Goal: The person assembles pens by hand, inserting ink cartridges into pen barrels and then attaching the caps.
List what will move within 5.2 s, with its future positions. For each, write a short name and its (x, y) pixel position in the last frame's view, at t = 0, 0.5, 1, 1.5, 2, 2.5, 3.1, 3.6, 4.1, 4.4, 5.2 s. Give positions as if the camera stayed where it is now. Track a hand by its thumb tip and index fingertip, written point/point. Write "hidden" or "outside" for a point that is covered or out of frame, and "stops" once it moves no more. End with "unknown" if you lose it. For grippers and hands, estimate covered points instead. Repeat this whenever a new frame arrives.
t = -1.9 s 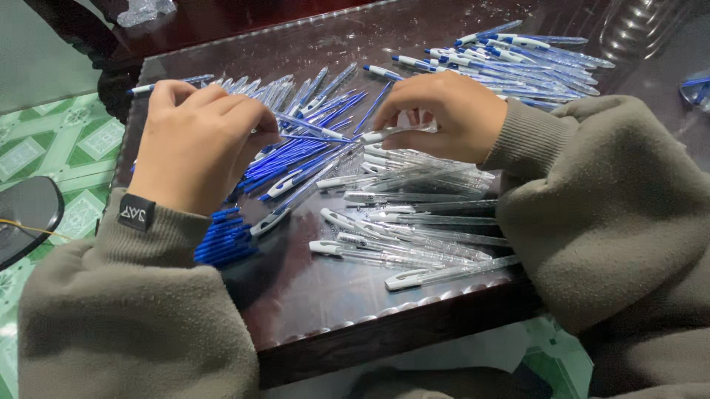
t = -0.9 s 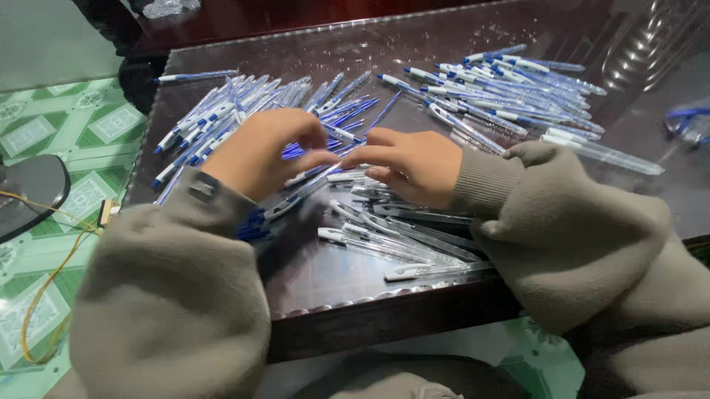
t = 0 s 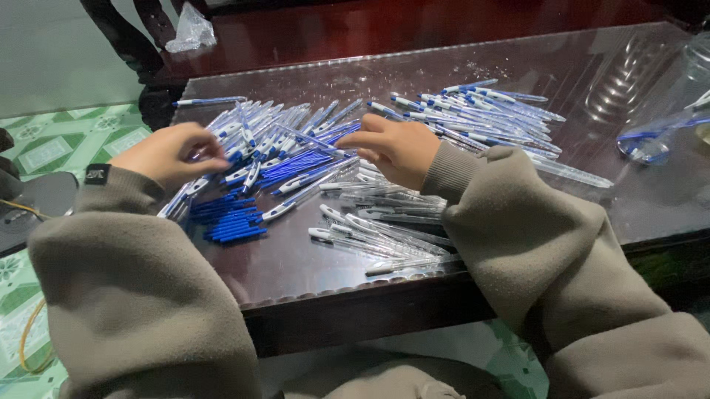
clear pen barrel with white clip: hidden hidden hidden (349, 152) (356, 151) (351, 160) (399, 124) hidden hidden hidden hidden
small blue pen cap: (220, 151) (269, 150) (316, 150) (330, 152) (334, 155) (335, 161) hidden hidden hidden hidden hidden
clear pen barrel with white clip: hidden hidden hidden hidden hidden hidden (399, 170) (398, 169) (395, 169) (384, 164) (373, 153)
left hand: (229, 168)/(221, 163) (311, 160)/(306, 153) (308, 161)/(304, 155) (324, 164)/(322, 157) (332, 166)/(333, 163) (332, 168)/(326, 166) (327, 167)/(325, 155) (322, 175)/(320, 170) (328, 189)/(322, 180) (326, 185)/(321, 173) (334, 168)/(329, 162)
right hand: (360, 150)/(338, 143) (361, 150)/(336, 148) (363, 150)/(340, 149) (357, 153)/(333, 144) (353, 150)/(347, 143) (348, 158)/(342, 153) (394, 130)/(389, 119) (374, 166)/(381, 158) (375, 173)/(379, 164) (378, 170)/(383, 167) (367, 155)/(364, 152)

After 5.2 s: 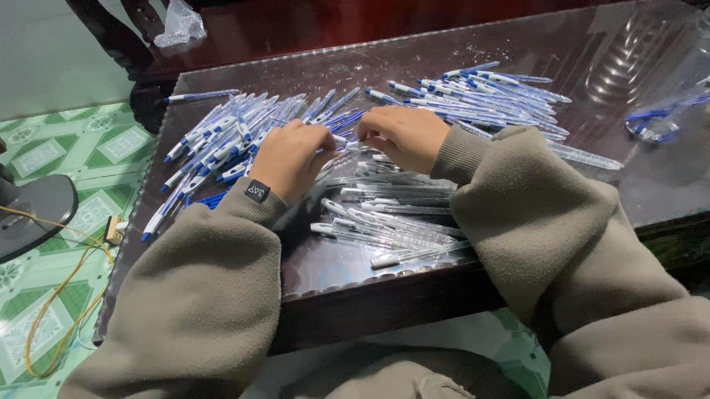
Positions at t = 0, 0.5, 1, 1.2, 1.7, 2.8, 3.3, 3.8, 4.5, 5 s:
clear pen barrel with white clip: (375, 139) (372, 137) (364, 140) (355, 130) (378, 116) (369, 124) (362, 134) (345, 150) (392, 96) (391, 104)
left hand: (333, 155)/(328, 149) (334, 153)/(329, 148) (346, 140)/(335, 125) (332, 135)/(327, 128) (217, 195)/(219, 182) (298, 159)/(296, 151) (302, 155)/(305, 151) (311, 148)/(319, 143) (295, 122)/(291, 131) (292, 117)/(288, 127)
right hand: (369, 141)/(365, 137) (365, 137)/(364, 134) (356, 132)/(348, 136) (352, 114)/(344, 133) (365, 130)/(362, 118) (352, 130)/(345, 125) (345, 134)/(342, 133) (339, 135)/(339, 138) (363, 123)/(370, 97) (363, 121)/(366, 106)

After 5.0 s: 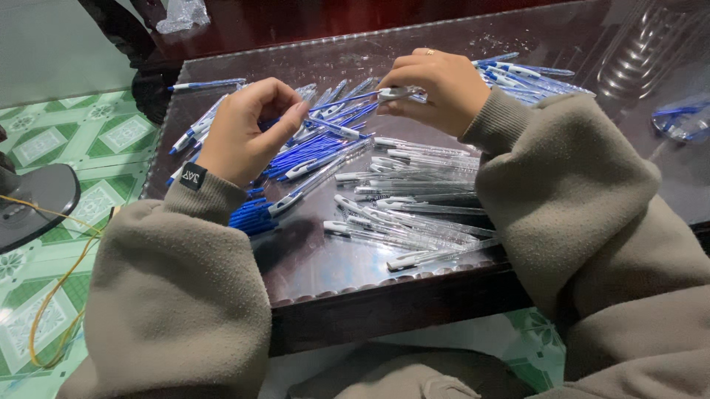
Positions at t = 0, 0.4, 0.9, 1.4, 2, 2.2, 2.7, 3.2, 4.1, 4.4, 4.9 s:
clear pen barrel with white clip: (406, 93) (406, 95) (387, 115) (345, 127) (345, 121) (348, 128) (421, 102) hidden hidden hidden hidden
blue ink cartridge: (342, 101) (344, 109) (343, 119) hidden hidden hidden hidden hidden hidden hidden hidden
clear pen barrel with white clip: (422, 147) (422, 147) (422, 147) (422, 147) (422, 147) (422, 147) (422, 147) (422, 147) (403, 123) (399, 125) (397, 125)
left hand: (306, 106)/(302, 116) (309, 112)/(304, 120) (327, 119)/(318, 128) (325, 103)/(329, 113) (333, 132)/(326, 130) (333, 140)/(317, 137) (320, 127)/(306, 102) (312, 155)/(310, 146) (359, 157)/(353, 152) (353, 139)/(350, 136) (355, 134)/(357, 127)
right hand: (379, 111)/(382, 96) (379, 112)/(378, 98) (365, 132)/(365, 114) (346, 131)/(341, 127) (355, 122)/(345, 110) (355, 129)/(342, 118) (417, 91)/(423, 82) (386, 133)/(393, 121) (401, 125)/(396, 126) (395, 126)/(388, 125) (391, 123)/(382, 123)

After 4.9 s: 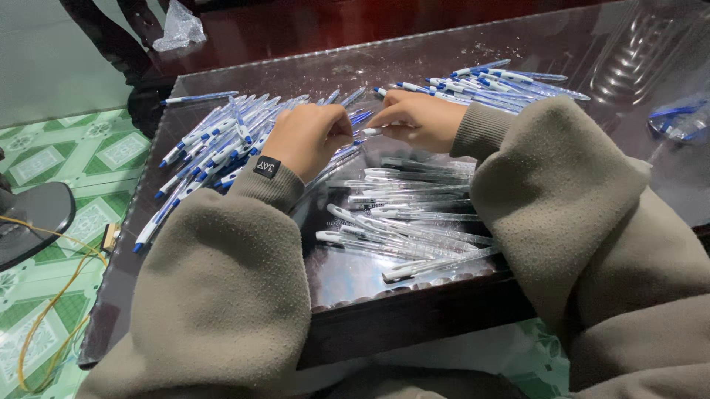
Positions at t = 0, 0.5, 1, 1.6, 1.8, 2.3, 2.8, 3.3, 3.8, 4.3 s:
clear pen barrel with white clip: (386, 130) (389, 125) (386, 125) (375, 112) (376, 115) (378, 121) (380, 127) (379, 127) (366, 133) (373, 128)
left hand: (345, 140)/(346, 133) (347, 131)/(347, 125) (348, 132)/(349, 126) (358, 127)/(342, 116) (358, 150)/(350, 151) (296, 160)/(288, 157) (312, 135)/(306, 135) (312, 134)/(309, 134) (352, 136)/(337, 134) (200, 198)/(191, 187)
right hand: (381, 128)/(372, 129) (387, 124)/(374, 126) (387, 122)/(370, 127) (364, 114)/(361, 133) (371, 98)/(367, 124) (372, 113)/(369, 134) (371, 131)/(365, 131) (371, 131)/(361, 129) (356, 140)/(339, 126) (364, 131)/(343, 130)

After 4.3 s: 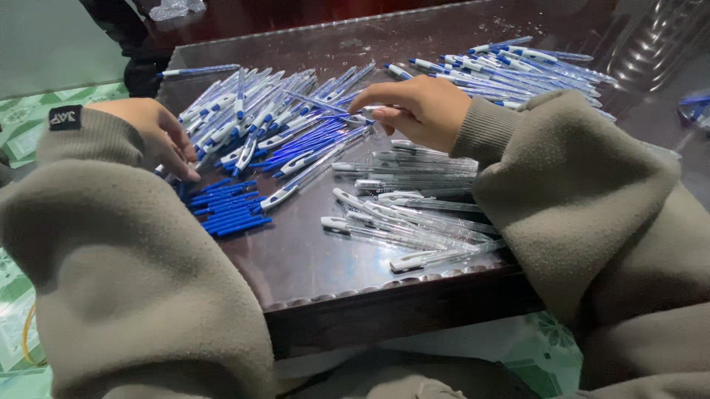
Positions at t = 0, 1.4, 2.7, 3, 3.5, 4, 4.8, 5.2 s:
clear pen barrel with white clip: (384, 109) (383, 105) (369, 102) (375, 104) (372, 110) (376, 102) (389, 94) (437, 80)
left hand: (199, 179)/(189, 167) (295, 137)/(287, 128) (354, 115)/(318, 124) (355, 120)/(334, 116) (365, 125)/(347, 143) (362, 77)/(350, 147) (357, 86)/(350, 135) (319, 94)/(298, 108)
right hand: (375, 111)/(351, 110) (367, 111)/(348, 107) (366, 109)/(360, 90) (364, 112)/(358, 94) (370, 113)/(363, 97) (368, 106)/(370, 92) (367, 103)/(374, 85) (429, 90)/(434, 82)

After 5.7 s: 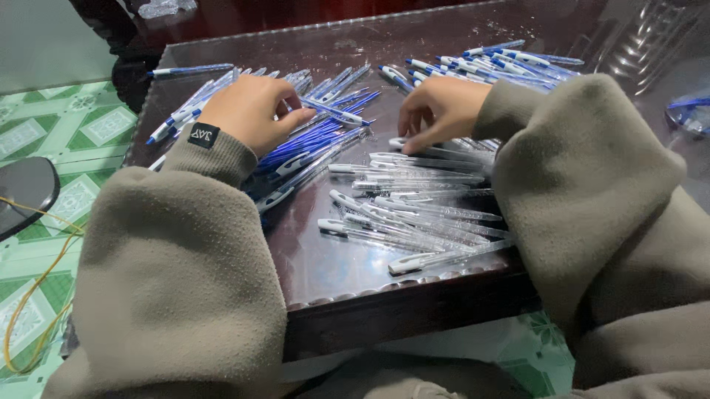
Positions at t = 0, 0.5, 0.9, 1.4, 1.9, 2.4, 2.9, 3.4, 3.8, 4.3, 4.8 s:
clear pen barrel with white clip: (433, 149) (412, 76) (411, 70) (405, 74) (406, 85) (399, 98) (432, 128) hidden hidden hidden (382, 106)
left hand: (316, 111)/(294, 115) (329, 109)/(304, 112) (357, 98)/(352, 89) (374, 92)/(368, 94) (366, 78)/(361, 76) (373, 97)/(378, 93) (268, 164)/(269, 157) (251, 171)/(250, 169) (260, 148)/(260, 148) (287, 159)/(277, 154) (260, 145)/(254, 144)
right hand: (403, 151)/(410, 143) (398, 93)/(394, 73) (397, 87)/(397, 83) (384, 94)/(376, 87) (380, 108)/(366, 99) (373, 109)/(373, 116) (385, 69)/(357, 86) (376, 94)/(356, 108) (374, 97)/(356, 114) (373, 100)/(356, 116) (368, 110)/(355, 121)

